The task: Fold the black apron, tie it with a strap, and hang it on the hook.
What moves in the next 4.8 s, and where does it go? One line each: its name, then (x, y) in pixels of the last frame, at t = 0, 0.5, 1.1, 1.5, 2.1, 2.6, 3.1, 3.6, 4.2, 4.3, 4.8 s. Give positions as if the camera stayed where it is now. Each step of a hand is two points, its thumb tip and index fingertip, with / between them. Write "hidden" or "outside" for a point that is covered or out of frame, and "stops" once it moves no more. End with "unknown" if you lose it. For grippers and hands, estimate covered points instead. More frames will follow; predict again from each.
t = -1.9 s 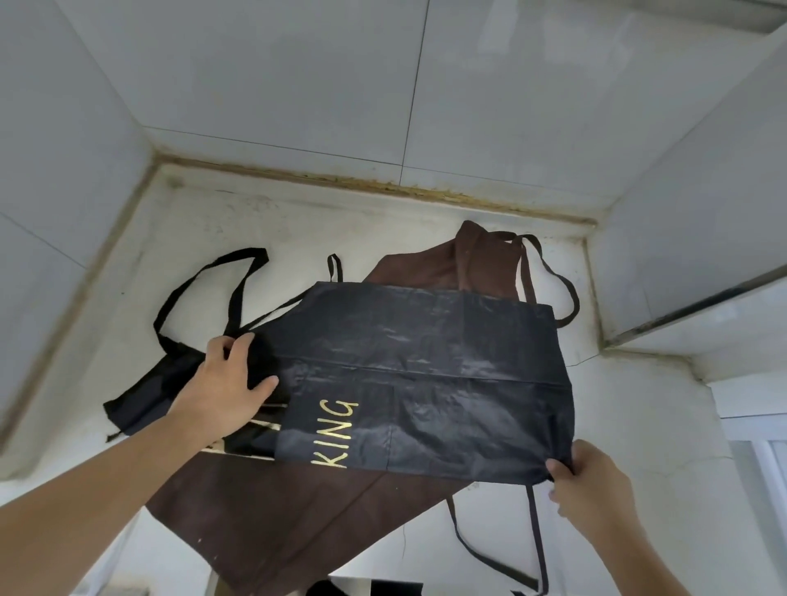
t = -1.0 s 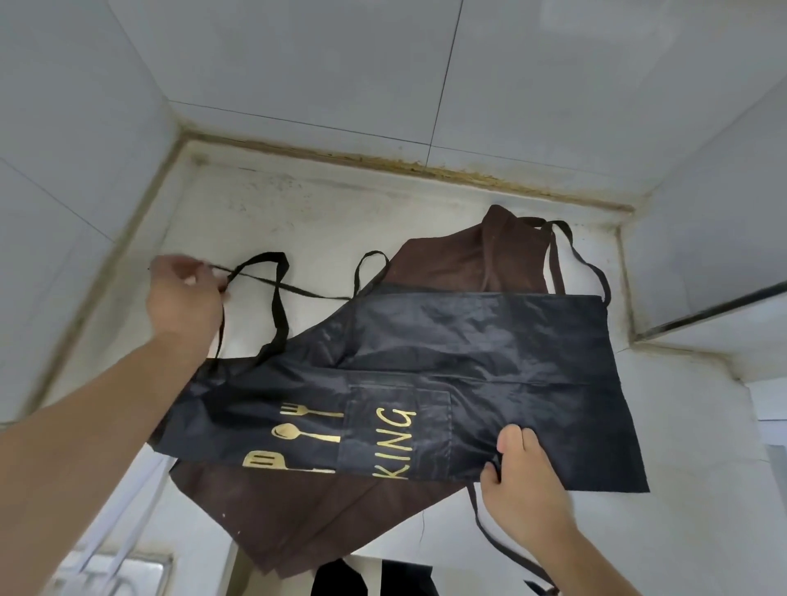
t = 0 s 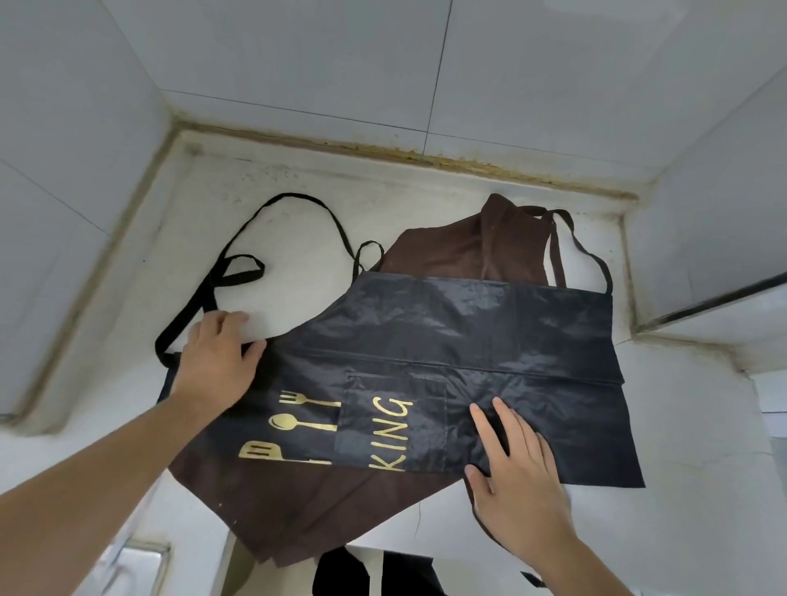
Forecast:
black apron with gold print: (412, 377) (406, 379) (408, 373) (411, 375) (428, 374) (424, 385) (444, 368) (428, 375) (431, 376) stops
left hand: (255, 349)/(239, 326) (271, 364)/(287, 335) (392, 488)/(402, 415) (384, 461)/(398, 414) (262, 393)/(280, 391) (167, 338)/(183, 335) (227, 325)/(217, 333) (208, 372)/(196, 334) (406, 301)/(394, 312) (402, 286)/(396, 298) (413, 488)/(416, 496)
right hand: (467, 463)/(481, 402) (463, 460)/(475, 399) (428, 465)/(431, 396) (413, 471)/(430, 398) (593, 436)/(579, 440) (672, 409)/(647, 404) (679, 360)/(683, 359) (654, 424)/(676, 387) (459, 404)/(473, 394) stops

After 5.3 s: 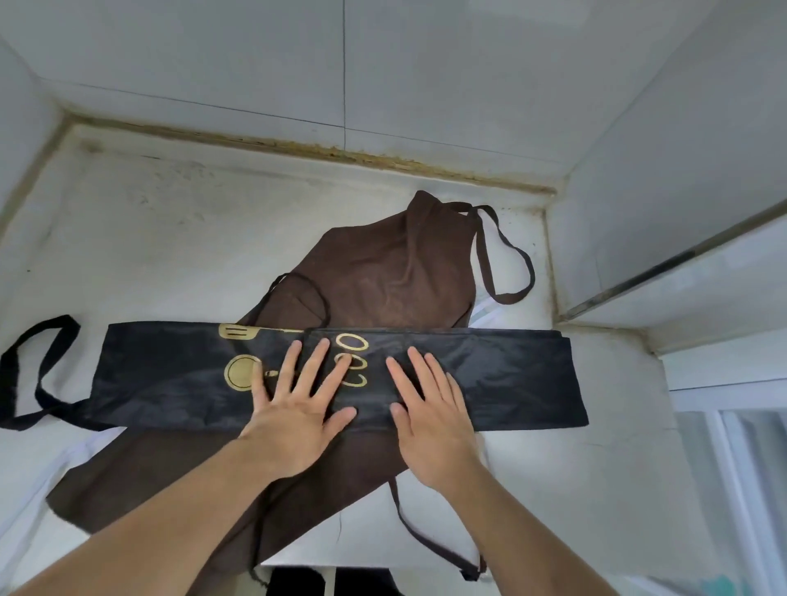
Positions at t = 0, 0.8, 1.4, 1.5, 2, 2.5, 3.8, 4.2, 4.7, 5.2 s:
black apron with gold print: (344, 379) (358, 377) (367, 394) (313, 393) (259, 398) (248, 396) (248, 402) (301, 413) (261, 416) (249, 427)
left hand: (354, 397)/(346, 348) (387, 420)/(379, 368) (340, 347)/(371, 371) (262, 315)/(325, 344) (170, 418)/(195, 404) (127, 430)/(151, 415) (227, 426)/(198, 379) (314, 455)/(283, 364) (276, 387)/(262, 363) (247, 400)/(267, 397)
right hand: (397, 399)/(392, 356) (586, 389)/(579, 390) (438, 373)/(443, 399) (338, 419)/(328, 371) (367, 449)/(390, 395) (381, 438)/(381, 417) (344, 413)/(379, 392) (406, 418)/(404, 416) (271, 416)/(278, 367) (312, 421)/(317, 402)

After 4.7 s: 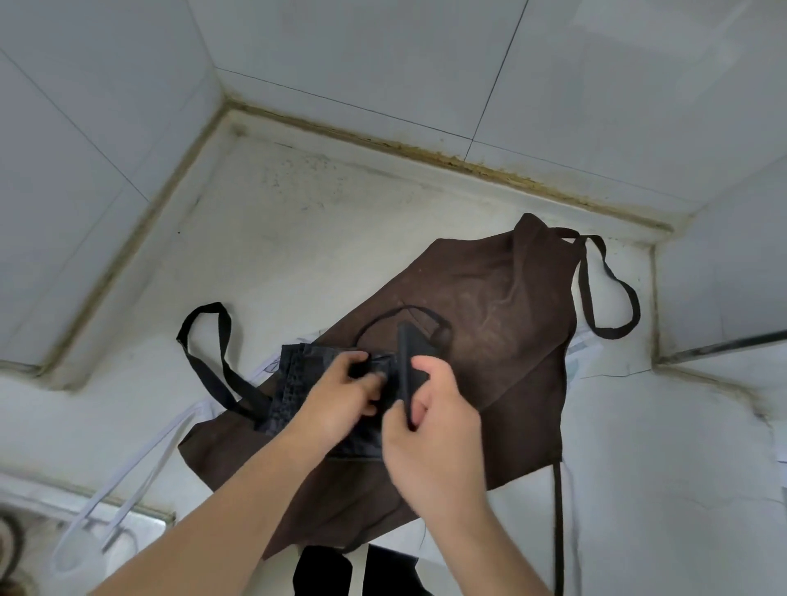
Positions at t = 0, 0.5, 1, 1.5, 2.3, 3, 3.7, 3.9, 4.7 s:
black apron with gold print: (375, 399) (355, 407) (349, 416) (344, 412) (350, 413) (342, 408) (324, 407) (324, 407) (346, 418)
left hand: (384, 375)/(367, 350) (357, 382)/(373, 383) (338, 393)/(369, 389) (308, 385)/(299, 400) (352, 434)/(342, 383) (354, 450)/(374, 403) (320, 394)/(326, 374) (317, 385)/(323, 376) (343, 427)/(348, 383)
right hand: (399, 402)/(409, 358) (414, 414)/(420, 397) (381, 397)/(379, 395) (389, 403)/(403, 419) (370, 431)/(383, 382) (391, 432)/(404, 439) (318, 476)/(314, 431) (317, 474)/(311, 431) (348, 349)/(354, 349)

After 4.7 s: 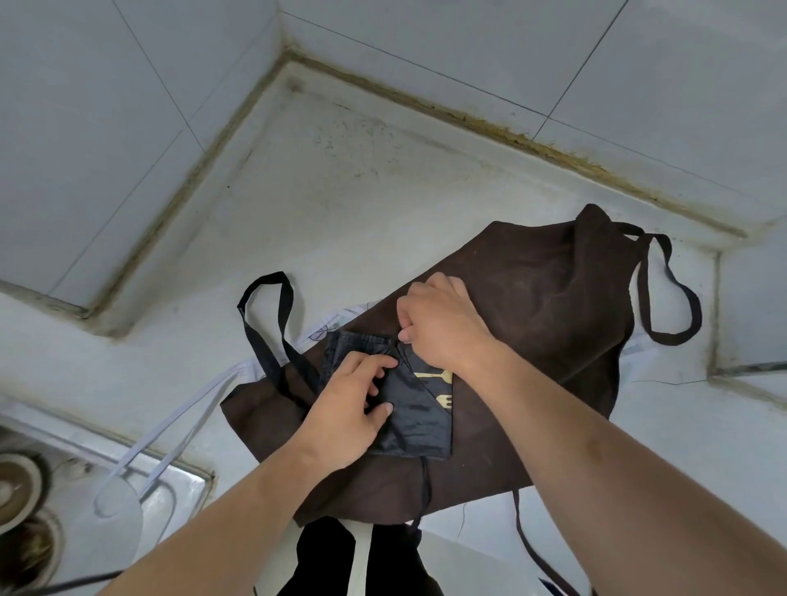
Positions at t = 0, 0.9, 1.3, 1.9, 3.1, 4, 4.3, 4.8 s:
black apron with gold print: (393, 396) (397, 398) (397, 396) (374, 383) (397, 399) (393, 400) (397, 403) (381, 389)
left hand: (389, 404)/(397, 359) (366, 382)/(387, 371) (381, 390)/(393, 354) (386, 373)/(388, 363) (392, 379)/(395, 389) (372, 304)/(376, 213) (403, 341)/(423, 330) (394, 361)/(401, 375)
right hand: (399, 325)/(407, 326) (379, 531)/(369, 548) (445, 452)/(446, 463) (395, 423)/(376, 416) (414, 450)/(434, 441) (434, 435)/(432, 438) (432, 430)/(434, 436) (374, 447)/(380, 423)

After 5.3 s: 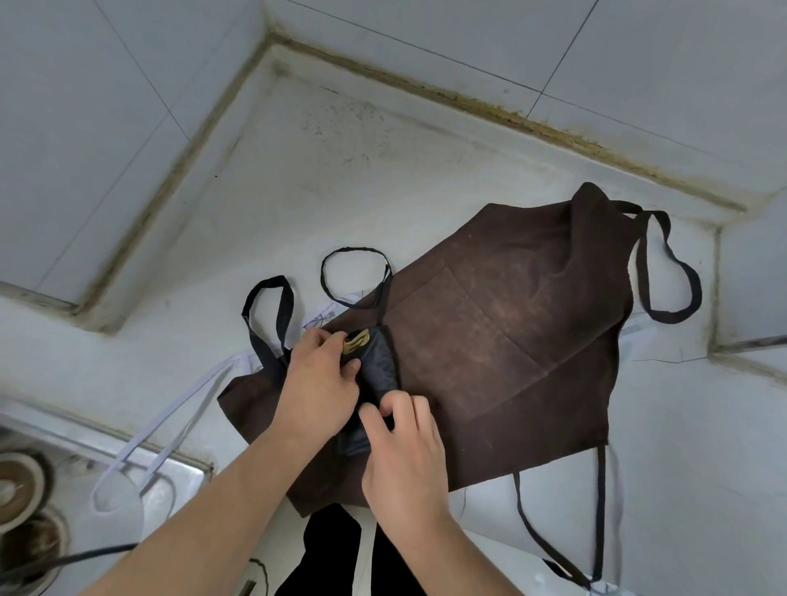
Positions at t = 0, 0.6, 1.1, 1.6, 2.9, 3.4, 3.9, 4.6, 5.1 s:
black apron with gold print: (366, 385) (364, 384) (387, 395) (415, 419) (658, 566) (717, 476) outside hidden outside
left hand: (353, 359)/(347, 341) (350, 366)/(327, 341) (387, 374)/(408, 386) (421, 401)/(384, 354) (625, 524)/(633, 532) (748, 462)/(692, 440) (753, 203)/(650, 209) outside unknown
right hand: (375, 471)/(363, 420) (378, 378)/(392, 386) (407, 396)/(395, 378) (446, 413)/(445, 401) (654, 463)/(690, 496) outside unknown

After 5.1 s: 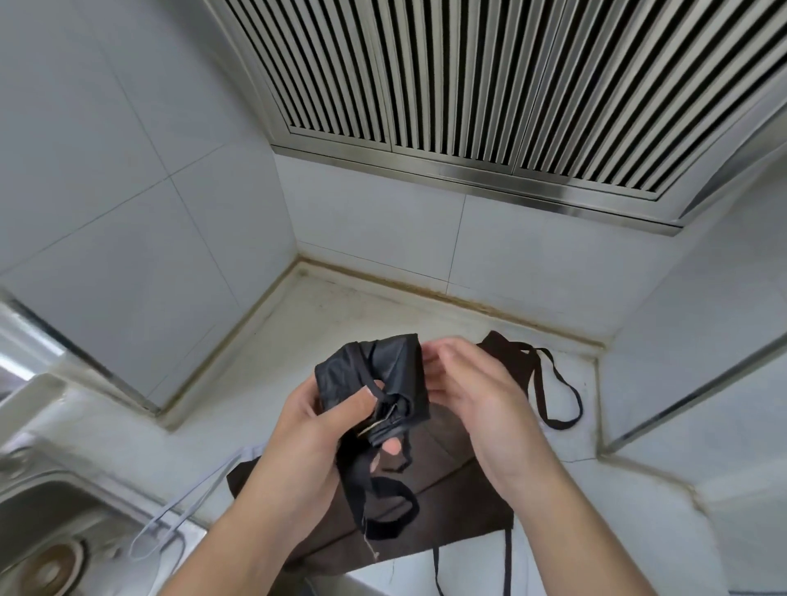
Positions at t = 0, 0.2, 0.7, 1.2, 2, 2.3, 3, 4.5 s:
black apron with gold print: (375, 387) (370, 376) (370, 371) (407, 431) (407, 410) (416, 432) (412, 485) (363, 498)
left hand: (381, 392)/(382, 392) (378, 378)/(379, 384) (378, 386)/(380, 388) (413, 430)/(403, 419) (403, 411)/(419, 413) (388, 434)/(399, 410) (414, 453)/(440, 466) (361, 480)/(362, 494)
right hand: (444, 355)/(413, 362) (408, 415)/(391, 419) (412, 446)/(413, 480) (444, 347)/(441, 383) (435, 448)/(424, 429) (449, 455)/(448, 462) (489, 497)/(455, 483) (376, 513)/(374, 517)

